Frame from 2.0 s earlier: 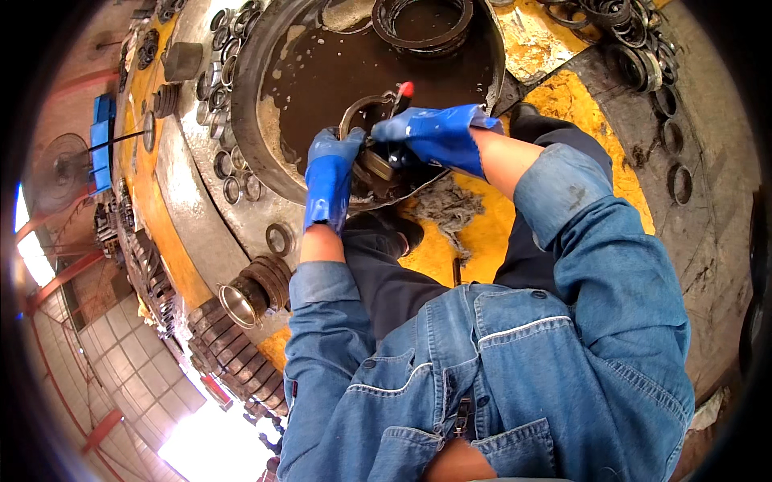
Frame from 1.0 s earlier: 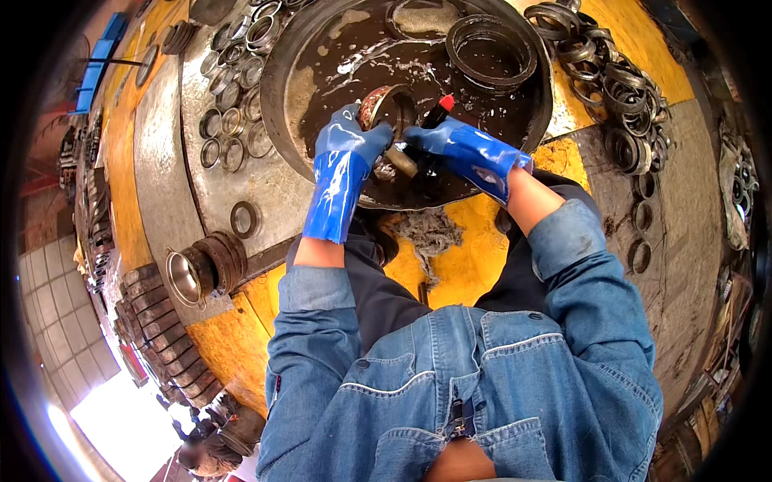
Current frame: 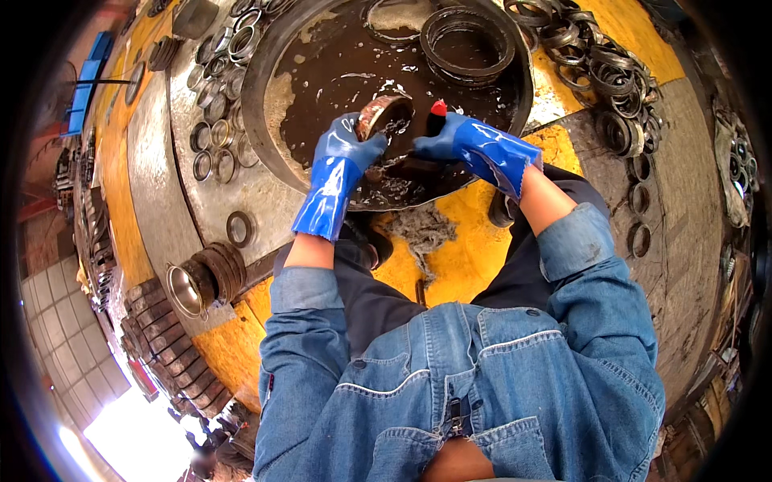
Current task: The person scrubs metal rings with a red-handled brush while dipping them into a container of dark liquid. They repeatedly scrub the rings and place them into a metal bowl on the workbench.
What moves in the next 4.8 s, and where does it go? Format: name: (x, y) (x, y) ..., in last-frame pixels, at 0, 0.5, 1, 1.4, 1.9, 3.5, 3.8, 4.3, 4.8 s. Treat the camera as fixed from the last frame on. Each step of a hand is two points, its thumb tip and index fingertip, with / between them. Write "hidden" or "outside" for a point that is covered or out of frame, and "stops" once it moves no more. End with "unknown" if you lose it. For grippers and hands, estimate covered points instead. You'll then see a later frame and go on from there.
grooved metal ring: (386, 123) (393, 132) (405, 133) (394, 147) (370, 157) (386, 153) stops
brush with red-tipped black handle: (432, 135) (435, 90) (458, 93) (423, 131) (385, 146) (422, 116) (428, 112) (422, 125) (425, 115)
left hand: (384, 139)/(369, 125) (393, 153)/(383, 127) (399, 154)/(387, 128) (368, 129)/(375, 106) (355, 125)/(369, 124) (362, 115)/(384, 117) (359, 115)/(383, 120) stops
right hand: (418, 143)/(426, 143) (409, 97)/(413, 95) (448, 88)/(459, 86) (416, 140)/(422, 138) (401, 164)/(409, 155) (414, 119)/(429, 124) (414, 117)/(422, 127) (405, 130)/(414, 135) (415, 121)/(429, 120)

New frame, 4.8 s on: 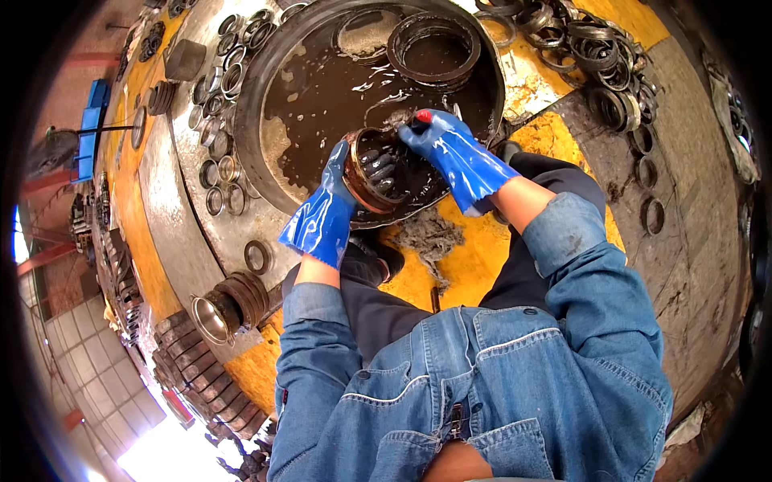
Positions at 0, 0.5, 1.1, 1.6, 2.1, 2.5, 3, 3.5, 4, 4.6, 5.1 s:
grooved metal ring: (376, 171) (375, 152) (380, 151) (378, 140) (381, 141) (382, 143) (376, 144) (375, 147) (381, 147) (368, 149) (373, 148)
brush with red-tipped black handle: (410, 125) (401, 217) (434, 103) (428, 96) (425, 97) (419, 101) (417, 106) (416, 106) (428, 103) (415, 100) (420, 104)
left hand: (343, 134)/(369, 134) (334, 121)/(377, 124) (356, 126)/(382, 132) (388, 164)/(372, 153) (392, 167)/(377, 159) (392, 170)/(377, 161) (386, 174)/(372, 162) (390, 175)/(375, 166) (388, 176)/(365, 163) (368, 173)/(347, 163) (370, 177)/(353, 171)
right hand: (400, 133)/(416, 130) (401, 210)/(393, 204) (417, 96)/(429, 102) (415, 101)/(425, 102) (405, 102)/(416, 103) (402, 108)/(416, 104) (395, 117)/(399, 109) (395, 117)/(397, 114) (412, 100)/(425, 112) (394, 104)/(403, 109) (406, 102)/(417, 103)

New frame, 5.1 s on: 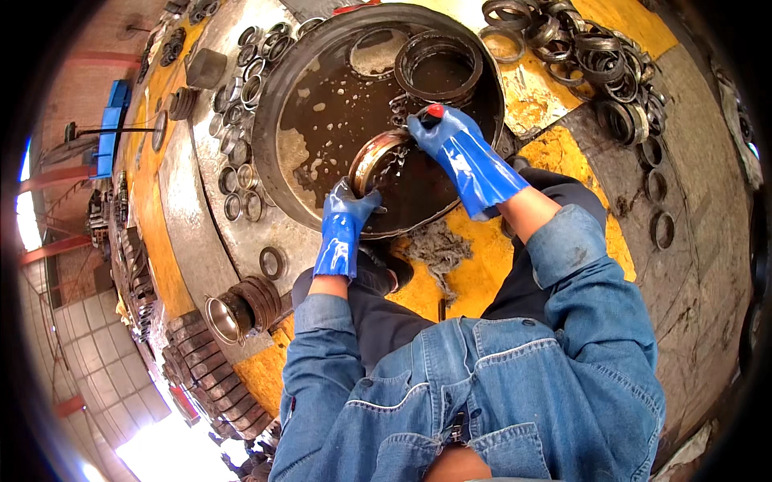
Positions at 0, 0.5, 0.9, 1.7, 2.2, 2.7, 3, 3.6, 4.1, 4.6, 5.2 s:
brush with red-tipped black handle: (422, 123) (395, 132) (429, 137) (424, 117) (422, 111) (397, 120) (403, 120) (419, 112) (438, 111) (421, 111) (407, 111)
right hand: (409, 121)/(419, 121) (388, 139)/(394, 135) (428, 144)/(441, 141) (400, 119)/(414, 116) (402, 116)/(419, 114) (380, 134)/(392, 127) (384, 132)/(394, 122) (396, 121)/(410, 119) (425, 111)/(438, 121) (401, 112)/(421, 119) (390, 116)/(410, 123)

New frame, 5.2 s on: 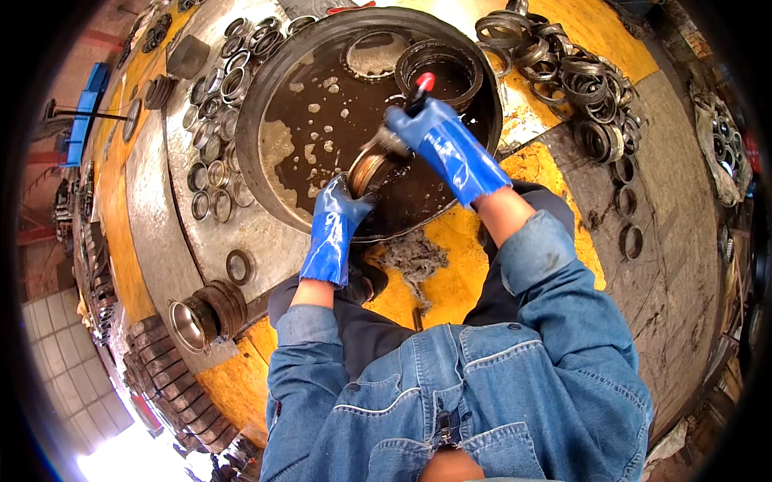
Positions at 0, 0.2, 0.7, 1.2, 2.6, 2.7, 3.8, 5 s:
brush with red-tipped black handle: (405, 114) (434, 117) (416, 117) (341, 214) (417, 123) (418, 114) (425, 130) (428, 135)
left hand: (372, 198)/(353, 181) (377, 196)/(353, 180) (356, 163)/(351, 162) (343, 168)/(339, 167) (377, 176)/(357, 155) (369, 187)/(348, 170) (380, 172)/(360, 153) (376, 178)/(357, 166)
right hand: (389, 118)/(406, 128) (422, 111)/(428, 121) (395, 116)/(416, 124) (348, 222)/(355, 205) (408, 125)/(423, 129) (403, 119)/(418, 124) (422, 136)/(434, 134) (418, 137)/(429, 141)

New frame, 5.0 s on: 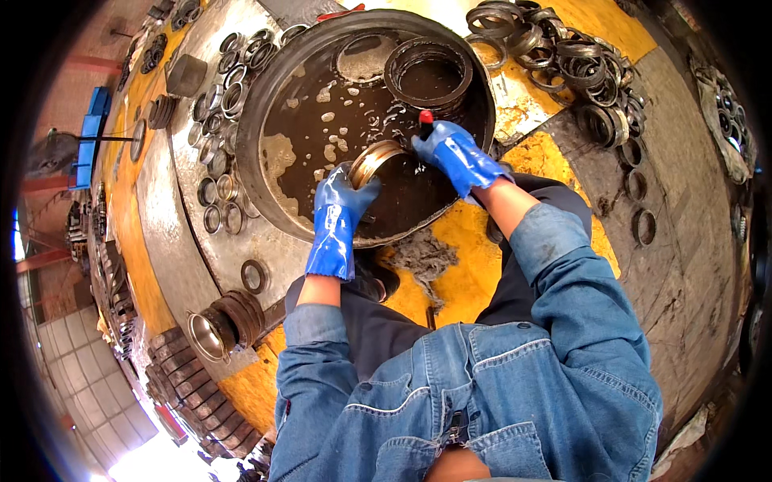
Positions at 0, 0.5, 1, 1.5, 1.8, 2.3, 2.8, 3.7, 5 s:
grooved metal ring: (378, 165) (362, 174) (352, 181) (378, 165) (375, 164) (372, 163) (354, 179) hidden (365, 183)
brush with red-tipped black handle: (425, 134) (388, 168) (377, 178) (431, 127) (418, 132) (367, 225) (381, 175) (413, 135) (397, 132)
left hand: (375, 182)/(356, 171) (377, 190)/(362, 170) (378, 190)/(363, 168) (377, 182)/(353, 156) (394, 158)/(384, 138) (358, 196)/(345, 187) (365, 193)/(351, 181) (392, 155)/(388, 141) (357, 193)/(347, 182)
right hand: (414, 137)/(426, 140) (372, 170)/(371, 159) (368, 173)/(368, 162) (417, 124)/(425, 139) (409, 135)/(419, 144) (363, 203)/(362, 191) (368, 174)/(372, 164) (406, 141)/(413, 150) (376, 135)/(383, 140)

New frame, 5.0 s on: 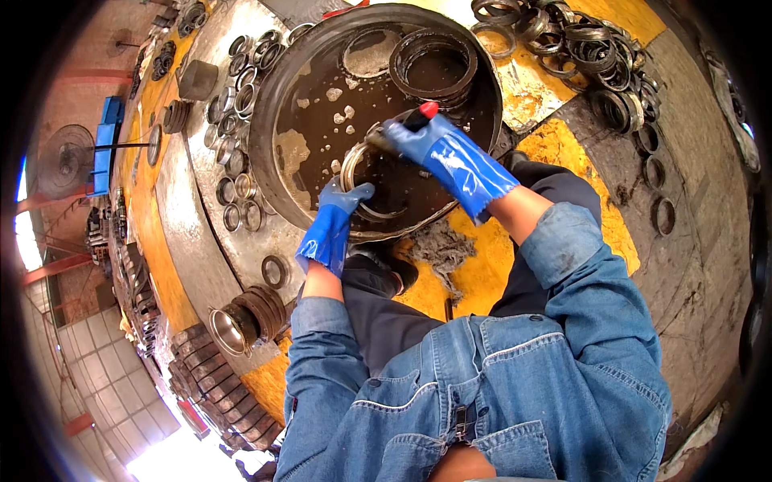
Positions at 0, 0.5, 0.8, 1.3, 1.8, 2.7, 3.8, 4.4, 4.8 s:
grooved metal ring: (376, 178) (376, 180) (376, 178) (376, 178) (381, 176) (381, 172) hidden (390, 163) (399, 159)
brush with red-tipped black handle: (402, 127) (423, 127) (390, 141) (404, 193) (398, 177) (411, 128) (379, 188) (435, 118) (427, 113)
left hand: (368, 188)/(359, 178) (373, 191)/(362, 178) (357, 167)/(357, 172) (366, 172)/(362, 175) (375, 172)/(360, 172) (388, 188)/(366, 175) (387, 201)/(366, 196) (390, 178)/(366, 162) (400, 164)/(381, 147)
right hand: (380, 131)/(389, 136) (407, 124)/(421, 136) (374, 145)/(379, 144) (404, 205)/(412, 199) (403, 187)/(413, 181) (399, 129)/(411, 132) (370, 183)/(373, 173) (420, 113)/(429, 127) (417, 111)/(427, 120)

